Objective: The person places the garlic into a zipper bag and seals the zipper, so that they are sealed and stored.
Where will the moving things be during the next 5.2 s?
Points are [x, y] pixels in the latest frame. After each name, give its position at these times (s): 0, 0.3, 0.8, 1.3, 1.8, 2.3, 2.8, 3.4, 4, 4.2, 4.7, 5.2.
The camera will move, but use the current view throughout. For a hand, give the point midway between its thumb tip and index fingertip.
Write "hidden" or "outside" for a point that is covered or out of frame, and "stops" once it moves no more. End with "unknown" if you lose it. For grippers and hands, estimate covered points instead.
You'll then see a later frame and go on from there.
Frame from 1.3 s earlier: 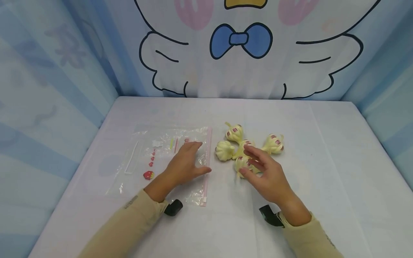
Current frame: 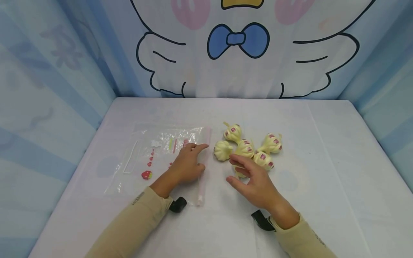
clear plastic zipper bag: [163, 163] [162, 163] [161, 162] [162, 161] [163, 160] [162, 159] [165, 156] [168, 156] [169, 155] stops
left hand: [205, 155] [200, 155] [201, 156] [201, 162] [198, 160] [193, 152] [184, 142] [175, 143] [176, 143] [174, 143] [173, 143] [180, 148]
right hand: [230, 167] [227, 168] [217, 169] [203, 164] [203, 161] [204, 161] [206, 163] [206, 162] [206, 161] [206, 161] stops

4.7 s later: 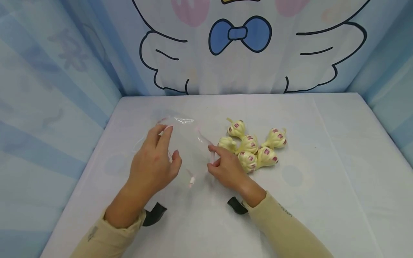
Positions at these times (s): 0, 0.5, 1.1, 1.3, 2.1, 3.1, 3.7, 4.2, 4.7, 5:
garlic bulb: [227, 144] [227, 144] [227, 144] [227, 144] [225, 146] [229, 143] [204, 153] [195, 163] [190, 157] [188, 155]
left hand: [175, 140] [183, 144] [185, 145] [186, 146] [186, 147] [188, 140] [187, 139] [187, 140] [189, 142] [190, 142]
right hand: [209, 155] [211, 154] [212, 153] [217, 151] [231, 142] [248, 139] [222, 150] [207, 155] [204, 152] [204, 153]

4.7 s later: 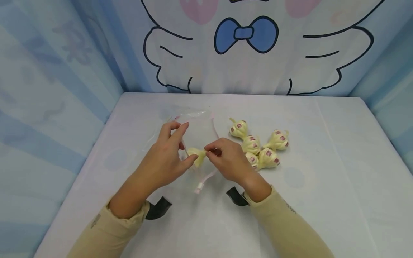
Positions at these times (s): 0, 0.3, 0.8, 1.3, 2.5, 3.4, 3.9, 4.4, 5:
garlic bulb: [195, 156] [193, 155] [192, 152] [188, 150] hidden hidden hidden hidden hidden
garlic bulb: [252, 161] [252, 161] [252, 161] [252, 161] hidden [247, 164] [243, 165] [234, 168] [232, 169]
right hand: [207, 152] [207, 152] [202, 154] [197, 150] [222, 152] [252, 158] [251, 157] [237, 161] [235, 164]

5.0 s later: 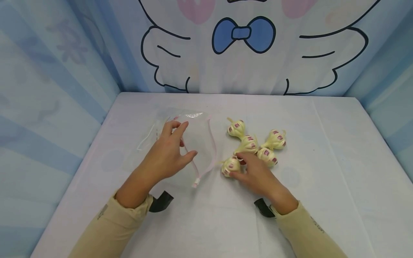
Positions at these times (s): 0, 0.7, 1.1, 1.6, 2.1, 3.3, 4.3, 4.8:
garlic bulb: [231, 167] [232, 165] [233, 162] [231, 162] [230, 159] [214, 157] [201, 162] [198, 162]
right hand: [233, 163] [232, 165] [232, 163] [232, 161] [231, 160] [217, 157] [202, 161] [201, 162]

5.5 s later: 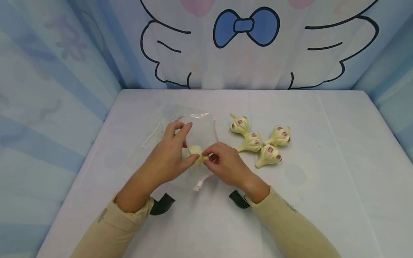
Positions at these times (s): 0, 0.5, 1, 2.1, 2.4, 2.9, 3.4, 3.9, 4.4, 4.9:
right hand: [205, 158] [204, 157] [204, 155] [223, 153] [231, 151] [243, 143] [246, 141] [244, 143] [245, 141] [247, 141]

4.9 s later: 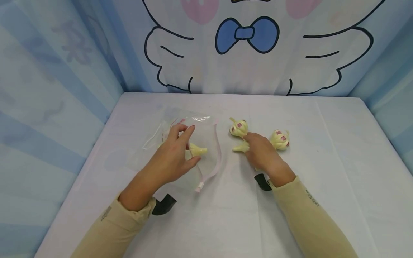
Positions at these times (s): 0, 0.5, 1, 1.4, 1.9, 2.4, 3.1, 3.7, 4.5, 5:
garlic bulb: [245, 146] [245, 146] [245, 144] [238, 147] [229, 146] [222, 151] [212, 150] [205, 154] [201, 154] [200, 153]
left hand: [198, 142] [198, 143] [199, 143] [198, 143] [197, 142] [197, 142] [198, 142] [200, 144] [204, 147] [205, 148]
right hand: [247, 144] [241, 144] [239, 142] [237, 144] [239, 146] [237, 152] [225, 156] [219, 157] [214, 158] [210, 159]

